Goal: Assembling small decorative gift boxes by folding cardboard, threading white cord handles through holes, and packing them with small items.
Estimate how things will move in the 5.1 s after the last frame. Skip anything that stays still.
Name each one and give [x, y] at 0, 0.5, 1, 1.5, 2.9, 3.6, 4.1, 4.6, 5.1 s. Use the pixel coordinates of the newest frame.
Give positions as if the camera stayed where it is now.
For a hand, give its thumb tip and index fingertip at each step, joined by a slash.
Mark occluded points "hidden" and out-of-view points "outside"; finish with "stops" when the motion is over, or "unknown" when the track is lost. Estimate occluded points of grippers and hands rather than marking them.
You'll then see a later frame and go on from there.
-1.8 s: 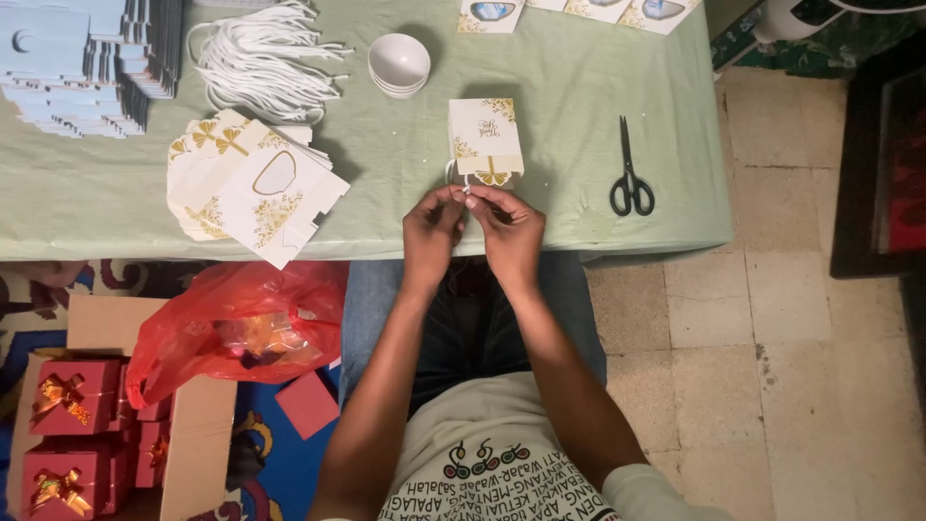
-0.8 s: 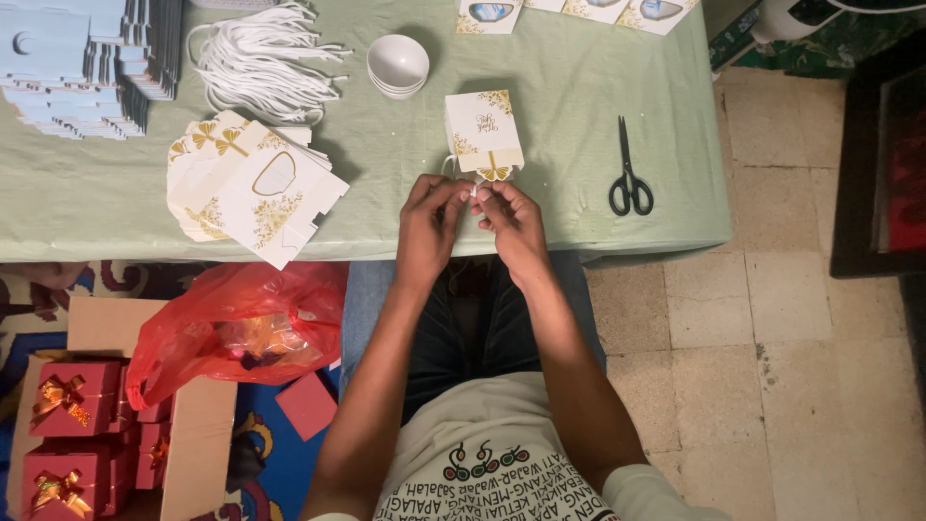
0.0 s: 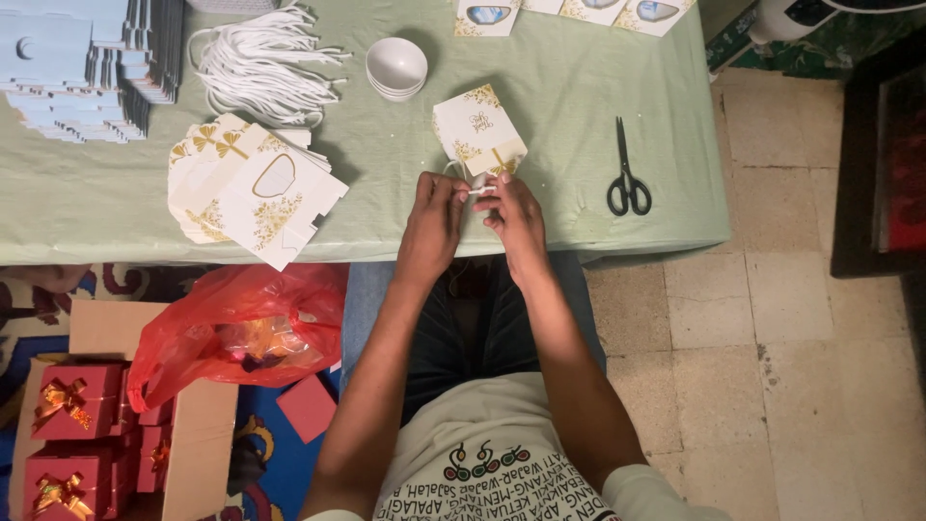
white and gold gift box: [480, 133] [478, 127] [499, 141] [475, 140] [477, 140] [464, 190] [448, 205] [456, 203] [463, 201]
white cord handle: [469, 187] [460, 176] [416, 154] [461, 188] [494, 218] [479, 222] [463, 225] [450, 255] [473, 233]
left hand: [463, 191]/[464, 192] [451, 170]/[435, 157] [409, 156]/[406, 159] [458, 175]/[466, 175] [480, 188]/[474, 136] [441, 162]/[461, 160] [449, 190]/[429, 203] [455, 216]/[427, 226] [435, 216]/[438, 241]
right hand: [503, 170]/[485, 181] [488, 155]/[482, 176] [529, 156]/[521, 165] [477, 186]/[481, 197] [516, 204]/[496, 207] [507, 205]/[500, 198] [480, 206]/[482, 198] [463, 234]/[464, 229] [490, 221]/[488, 219]

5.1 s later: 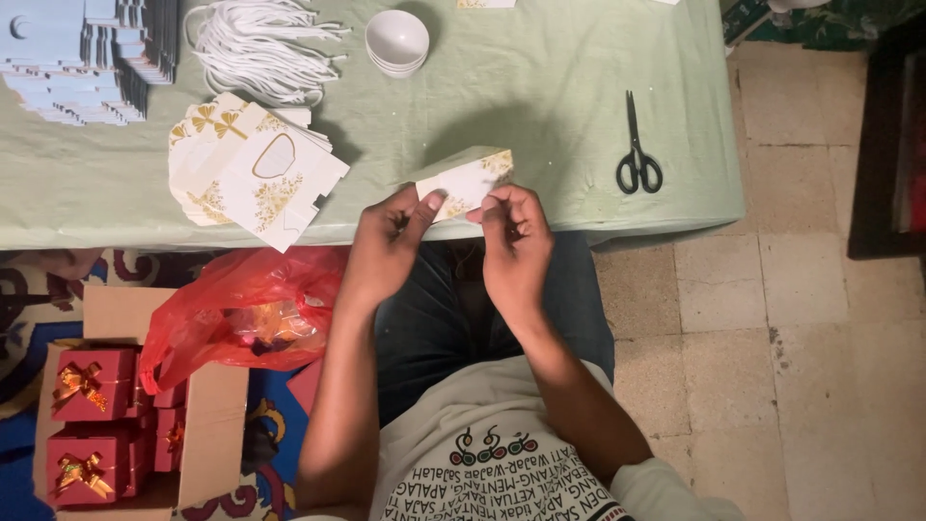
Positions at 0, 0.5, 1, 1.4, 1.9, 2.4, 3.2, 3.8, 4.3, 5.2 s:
white and gold gift box: [464, 181] [475, 178] [475, 175] [474, 172] [472, 170] [471, 169] [471, 162] stops
white cord handle: [475, 214] [494, 226] [494, 235] [494, 235] [496, 237] hidden hidden hidden [498, 226] [506, 217]
left hand: [436, 197]/[439, 223] [450, 203]/[459, 214] [467, 188]/[473, 198] [452, 183]/[462, 201] [453, 183]/[463, 199] [464, 187]/[463, 203] [468, 190]/[474, 204] [465, 190]/[474, 206] [474, 179]/[480, 195] [475, 185]/[481, 210]
right hand: [492, 201]/[491, 199] [480, 208]/[478, 199] [469, 208]/[470, 190] [469, 203]/[468, 190] [467, 204]/[471, 189] [470, 206]/[473, 188] [478, 200]/[480, 184] [477, 198]/[478, 186] stops

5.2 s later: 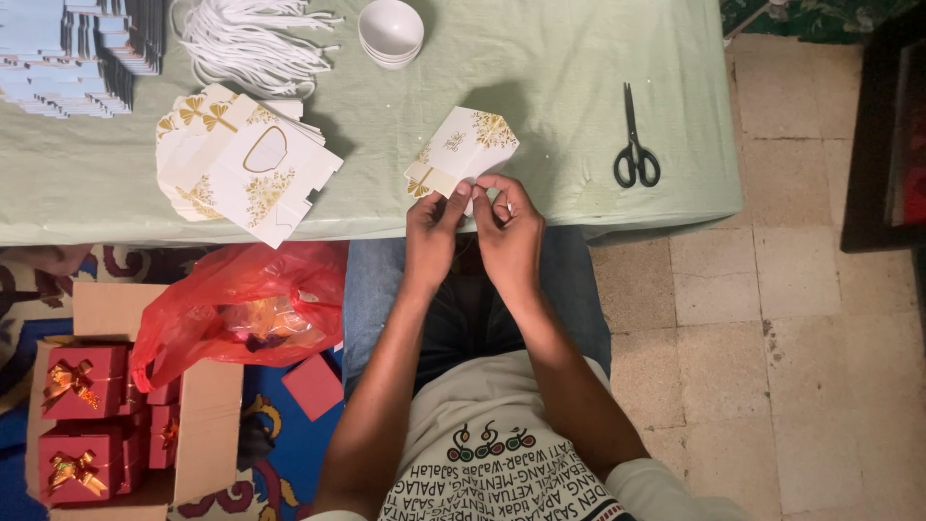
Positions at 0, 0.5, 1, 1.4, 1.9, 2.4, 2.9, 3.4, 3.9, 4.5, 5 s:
white cord handle: [505, 210] [496, 222] [497, 214] [500, 208] [505, 202] [501, 197] [495, 187] [483, 183] [485, 179] [496, 186] [495, 185]
left hand: [473, 177]/[479, 203] [469, 178]/[478, 192] [464, 164]/[466, 192] [463, 167]/[458, 192] [467, 163]/[471, 182] [464, 178]/[463, 200] [472, 183]/[471, 206] [463, 180]/[473, 201] [465, 187]/[481, 211] [482, 186]/[488, 218] [459, 207]/[479, 213]
right hand: [480, 194]/[480, 185] [479, 194]/[481, 188] [472, 193]/[484, 174] [468, 193]/[478, 175] [479, 196]/[493, 182] [508, 184]/[524, 144] [504, 188]/[497, 185] [497, 177]/[493, 172] [485, 182]/[488, 176] [490, 184]/[492, 184] [490, 188]/[496, 182]

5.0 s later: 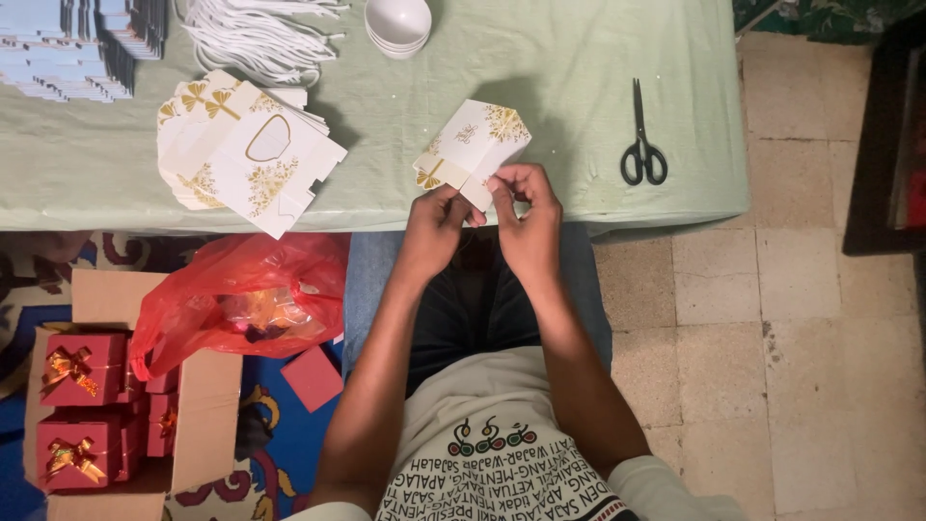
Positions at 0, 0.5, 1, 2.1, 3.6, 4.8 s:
white and gold gift box: [473, 149] [476, 146] [481, 143] [483, 141] [470, 136] [474, 119]
left hand: [462, 202]/[482, 208] [474, 190]/[487, 183] [488, 187]/[485, 178] [490, 181]/[495, 184] [489, 173]/[477, 187] [479, 155]/[481, 149]
right hand: [494, 182]/[500, 177] [497, 182]/[491, 182] [497, 181]/[503, 173] [506, 186]/[511, 172] [497, 167]/[498, 181] [497, 173]/[499, 144]

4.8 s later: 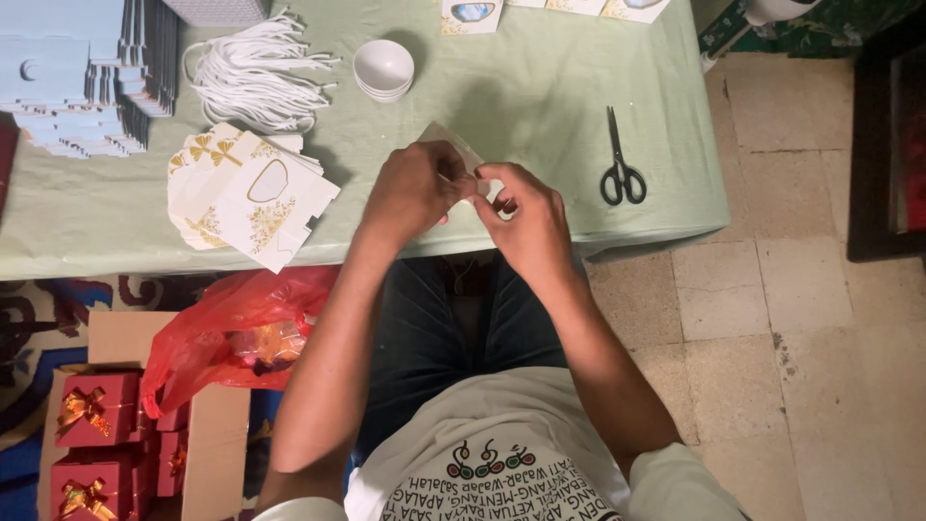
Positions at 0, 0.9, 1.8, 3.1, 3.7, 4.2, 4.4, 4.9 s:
white and gold gift box: [454, 153] [444, 168] [447, 174] [472, 172] [469, 174] [462, 177] [455, 174] [425, 188]
white cord handle: hidden hidden hidden [438, 205] [513, 198] [507, 198] [503, 190] [474, 188]
left hand: [461, 186]/[463, 180] [458, 204]/[459, 200] [459, 213]/[456, 212] [483, 214]/[481, 212] [480, 223]/[484, 240] [479, 225]/[482, 250] [477, 215]/[479, 249] [466, 219]/[461, 227]
right hand: [479, 202]/[478, 175] [472, 210]/[469, 202] [467, 216]/[464, 210] [500, 216]/[498, 207] [499, 215]/[505, 201] [492, 215]/[495, 203] [486, 209]/[494, 197] [478, 214]/[462, 207]

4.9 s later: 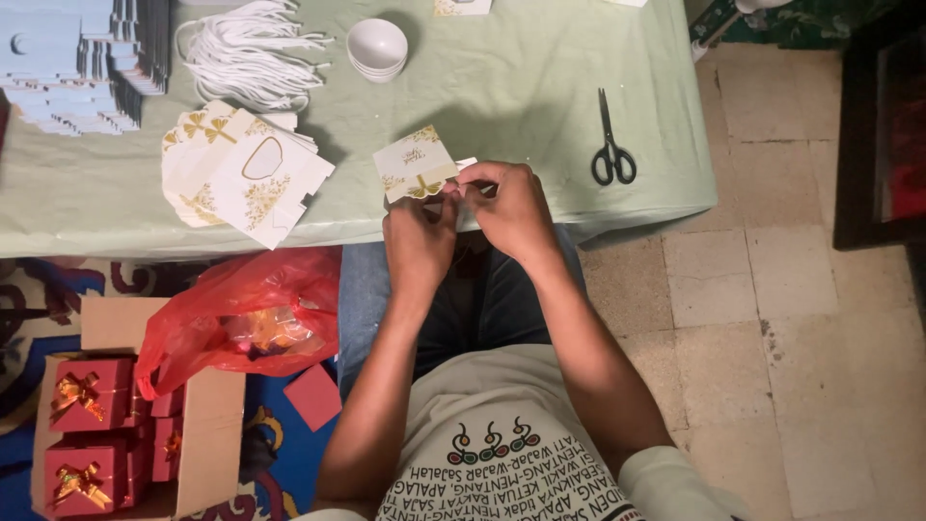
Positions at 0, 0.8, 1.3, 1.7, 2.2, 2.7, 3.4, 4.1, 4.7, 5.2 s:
white cord handle: [466, 164] [470, 171] [477, 174] [474, 173] [471, 178] [470, 182] [473, 180] [479, 182] [456, 221] [473, 188]
left hand: [458, 194]/[453, 203] [449, 192]/[442, 200] [455, 196]/[445, 213] [461, 197]/[451, 186] [459, 195]/[453, 182] [461, 191]/[437, 183] [447, 202]/[446, 195] [457, 206]/[438, 171] [447, 205]/[449, 198] [463, 204]/[461, 211]
right hand: [470, 190]/[454, 183] [463, 197]/[457, 188] [465, 191]/[459, 189] [468, 190]/[462, 190] [463, 194]/[465, 190] [469, 202]/[466, 190] [465, 208]/[466, 192] [464, 199]/[461, 197] [456, 210]/[456, 214] [455, 201]/[453, 207]

